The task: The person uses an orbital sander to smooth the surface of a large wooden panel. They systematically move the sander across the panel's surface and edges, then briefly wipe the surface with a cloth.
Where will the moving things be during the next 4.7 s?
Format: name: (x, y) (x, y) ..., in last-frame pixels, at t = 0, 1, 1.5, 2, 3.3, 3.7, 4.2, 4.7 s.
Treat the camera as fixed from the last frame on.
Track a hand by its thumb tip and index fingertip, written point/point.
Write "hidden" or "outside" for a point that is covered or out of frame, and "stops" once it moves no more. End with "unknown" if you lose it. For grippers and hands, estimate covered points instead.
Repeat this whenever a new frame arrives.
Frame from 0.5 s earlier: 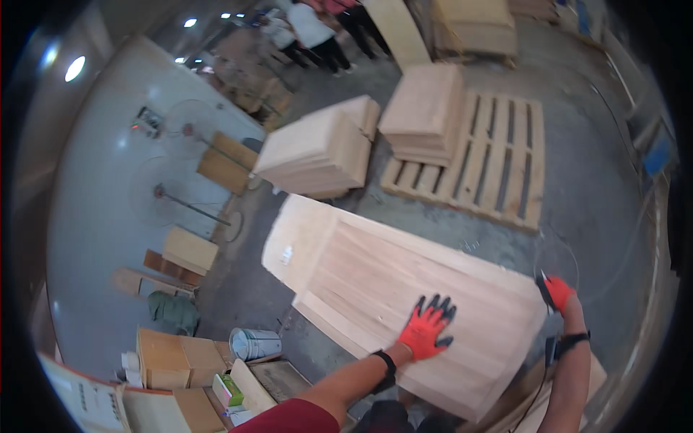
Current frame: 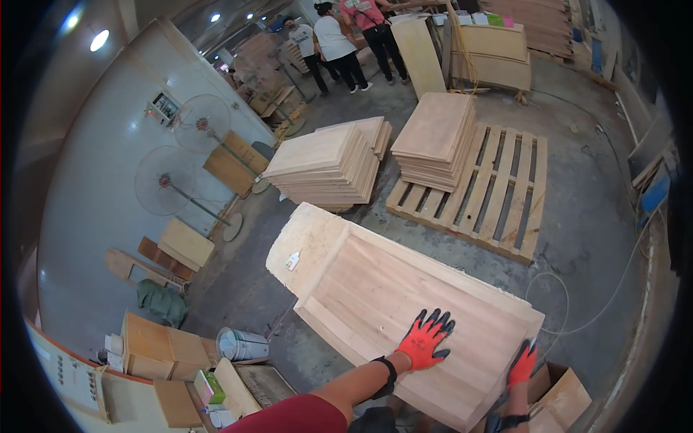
large wooden panel: (409, 322) (412, 319) (425, 332) (414, 340) (415, 344) (419, 349) (433, 350) (417, 346)
small folded sandpaper piece: (533, 344) (494, 432) (515, 428) (528, 419) (434, 415) (373, 390) (509, 429) (421, 411)
left hand: (445, 353)/(449, 323) (445, 359)/(452, 335) (414, 294)/(421, 271) (395, 318)/(408, 295) (404, 317)/(418, 293) (398, 313)/(412, 289) (389, 312)/(400, 292) (398, 312)/(410, 290)
right hand: (525, 345)/(529, 340) (489, 429)/(494, 426) (513, 422)/(516, 420) (521, 420)/(523, 413) (422, 414)/(422, 411) (370, 386)/(380, 397) (508, 420)/(508, 423) (415, 404)/(418, 401)

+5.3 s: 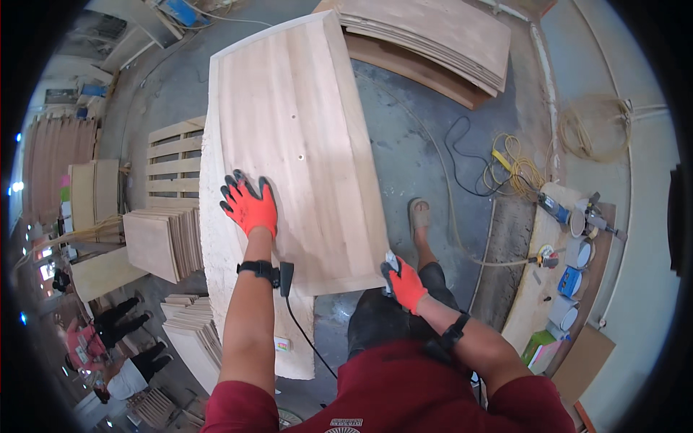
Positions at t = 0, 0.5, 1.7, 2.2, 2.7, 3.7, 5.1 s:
large wooden panel: (295, 149) (277, 154) (273, 157) (270, 159) (275, 158) (271, 158) (266, 140)
small folded sandpaper piece: (391, 260) (373, 67) (401, 78) (390, 85) (395, 228) (403, 233) (375, 32)
left hand: (264, 184)/(237, 178) (300, 219)/(267, 204) (311, 195)/(289, 179) (307, 184)/(284, 168) (306, 187)/(283, 168) (308, 179)/(285, 161) (320, 166)/(293, 150)
right hand: (390, 270)/(394, 255) (375, 74)/(377, 76) (401, 85)/(405, 79) (390, 89)/(399, 73) (383, 243)/(402, 218) (391, 234)/(393, 221) (371, 43)/(371, 41)

